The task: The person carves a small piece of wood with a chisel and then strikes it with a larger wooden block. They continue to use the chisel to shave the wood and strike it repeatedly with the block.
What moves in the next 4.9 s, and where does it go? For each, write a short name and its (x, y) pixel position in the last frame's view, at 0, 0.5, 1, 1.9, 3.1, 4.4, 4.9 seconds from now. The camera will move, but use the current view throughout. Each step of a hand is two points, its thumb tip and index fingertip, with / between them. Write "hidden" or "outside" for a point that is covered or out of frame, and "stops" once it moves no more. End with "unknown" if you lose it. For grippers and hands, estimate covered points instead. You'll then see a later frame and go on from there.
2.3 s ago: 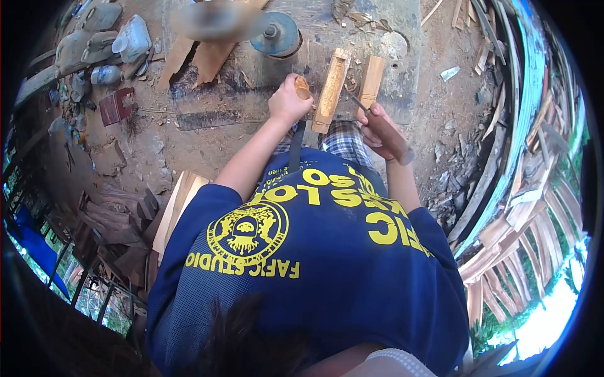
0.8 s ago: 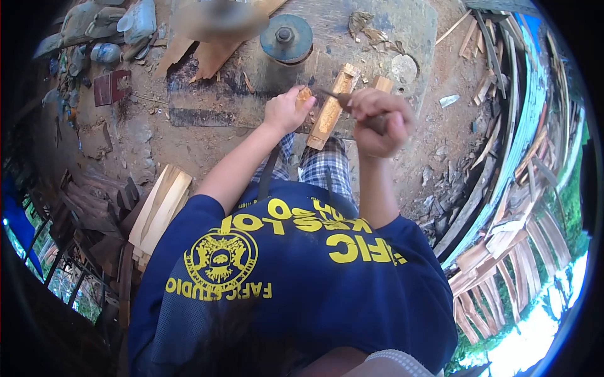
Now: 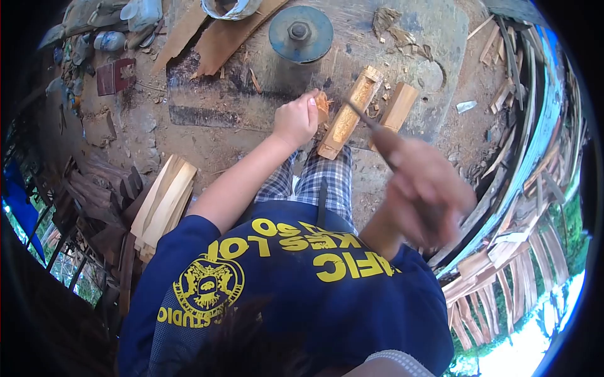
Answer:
wooden-handled chisel: (389, 145) (363, 119) (358, 108) (392, 111) (424, 119) (373, 120) (402, 136)
right hand: (445, 202)/(417, 185) (433, 151)/(400, 128) (402, 121)/(376, 114) (479, 170)/(452, 144) (526, 180)/(486, 138) (374, 121)/(381, 121) (407, 160)/(424, 161)

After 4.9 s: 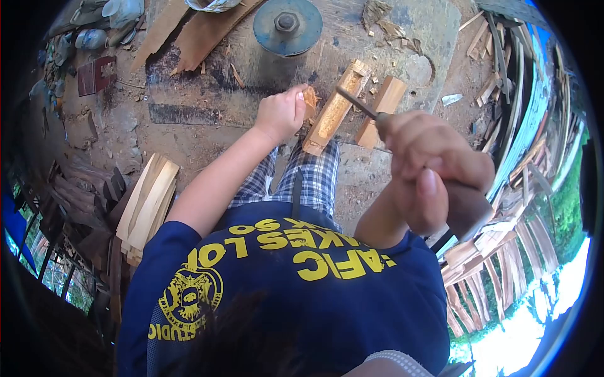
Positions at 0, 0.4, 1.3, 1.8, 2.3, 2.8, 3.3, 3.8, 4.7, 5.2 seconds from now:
wooden-handled chisel: (406, 141) (409, 151) (391, 171) (334, 164) (368, 153) (360, 151) (346, 163) (393, 174) (380, 142) (383, 145)
right hand: (411, 167)/(429, 169) (406, 166)/(413, 162) (382, 227)/(399, 225) (319, 183)/(327, 184) (363, 163)/(375, 166) (350, 145)/(363, 145) (325, 164)/(336, 164) (358, 212)/(373, 213) (367, 139)/(384, 136) (367, 145)/(382, 143)

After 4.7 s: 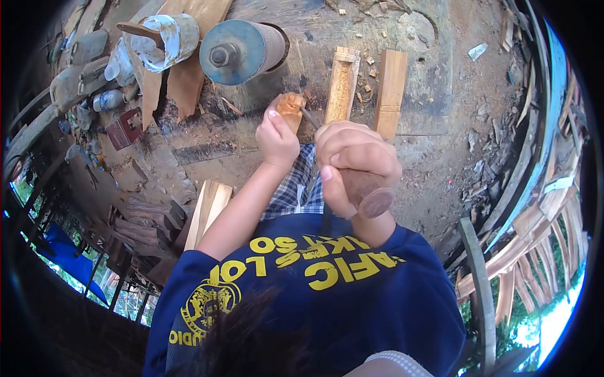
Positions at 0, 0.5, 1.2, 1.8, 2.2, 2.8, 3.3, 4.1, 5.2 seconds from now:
wooden-handled chisel: (342, 158) (345, 161) (321, 165) (344, 162) (336, 148) (318, 144) (324, 160) (336, 161) (315, 166)
left hand: (276, 111)/(282, 96) (273, 112)/(281, 100) (276, 112)/(282, 95) (274, 111)/(279, 94) (274, 109)/(280, 93) (270, 108)/(280, 97) (266, 110)/(284, 99) (276, 122)/(288, 114) (276, 120)/(284, 114)
right hand: (327, 157)/(340, 151) (324, 167)/(337, 162) (305, 158)/(311, 160) (333, 173)/(342, 171) (324, 169)/(335, 168) (298, 162)/(305, 152) (314, 191)/(308, 153) (315, 131)/(312, 124) (295, 134)/(302, 129)

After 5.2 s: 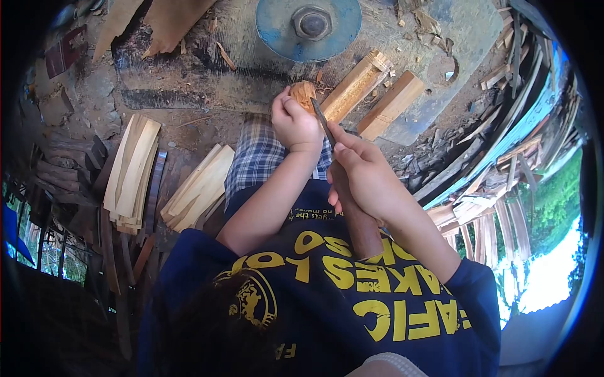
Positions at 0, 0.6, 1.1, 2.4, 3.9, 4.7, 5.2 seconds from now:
wooden-handled chisel: (343, 182) (347, 183) (342, 171) (354, 160) (355, 158) (340, 151) (358, 156)
right hand: (338, 147)/(329, 131) (338, 143)/(329, 129) (328, 139)/(319, 127) (349, 128)/(335, 108) (355, 128)/(339, 113) (343, 119)/(332, 102) (352, 122)/(337, 104)

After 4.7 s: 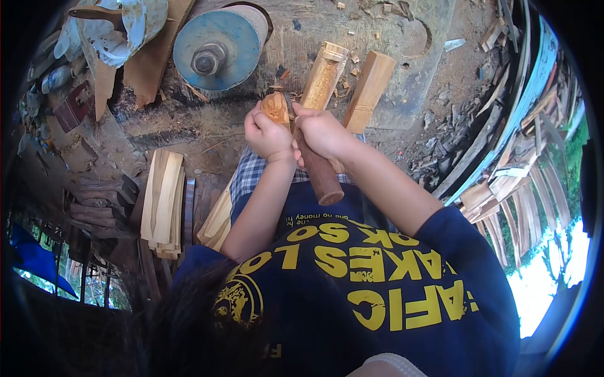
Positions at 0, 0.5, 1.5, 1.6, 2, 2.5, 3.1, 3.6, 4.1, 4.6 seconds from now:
wooden-handled chisel: (310, 153) (327, 154) (332, 164) (332, 165) (322, 168) (320, 163) (335, 164) (317, 159) (321, 152) (337, 160)
right hand: (300, 123)/(295, 108) (308, 123)/(299, 108) (310, 135)/(300, 119) (306, 134)/(297, 117) (303, 136)/(296, 120) (303, 134)/(293, 116) (305, 136)/(294, 117) (284, 114)/(284, 123) (288, 110)/(292, 131) (307, 136)/(298, 118)

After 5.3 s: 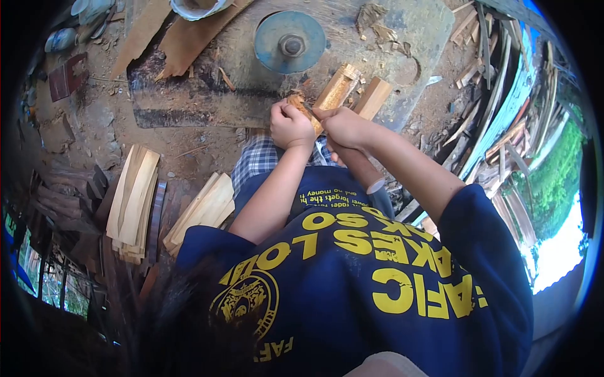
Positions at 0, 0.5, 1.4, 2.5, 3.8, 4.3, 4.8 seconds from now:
wooden-handled chisel: (343, 148) (338, 152) (346, 147) (348, 142) (353, 149) (333, 164) (320, 193)
small carved wood piece: (303, 109) (300, 107) (305, 112) (301, 108) (296, 111) (270, 103) (263, 125)
left hand: (285, 102)/(285, 103) (285, 103)/(286, 101) (285, 104)/(285, 103) (285, 102)/(285, 102) (303, 77)/(293, 79) (265, 108)/(254, 90) (257, 127)/(258, 121)
right hand: (322, 117)/(313, 116) (322, 128)/(315, 110) (327, 122)/(315, 110) (328, 120)/(308, 107) (345, 145)/(355, 111) (325, 178)/(342, 146) (316, 204)/(327, 176)

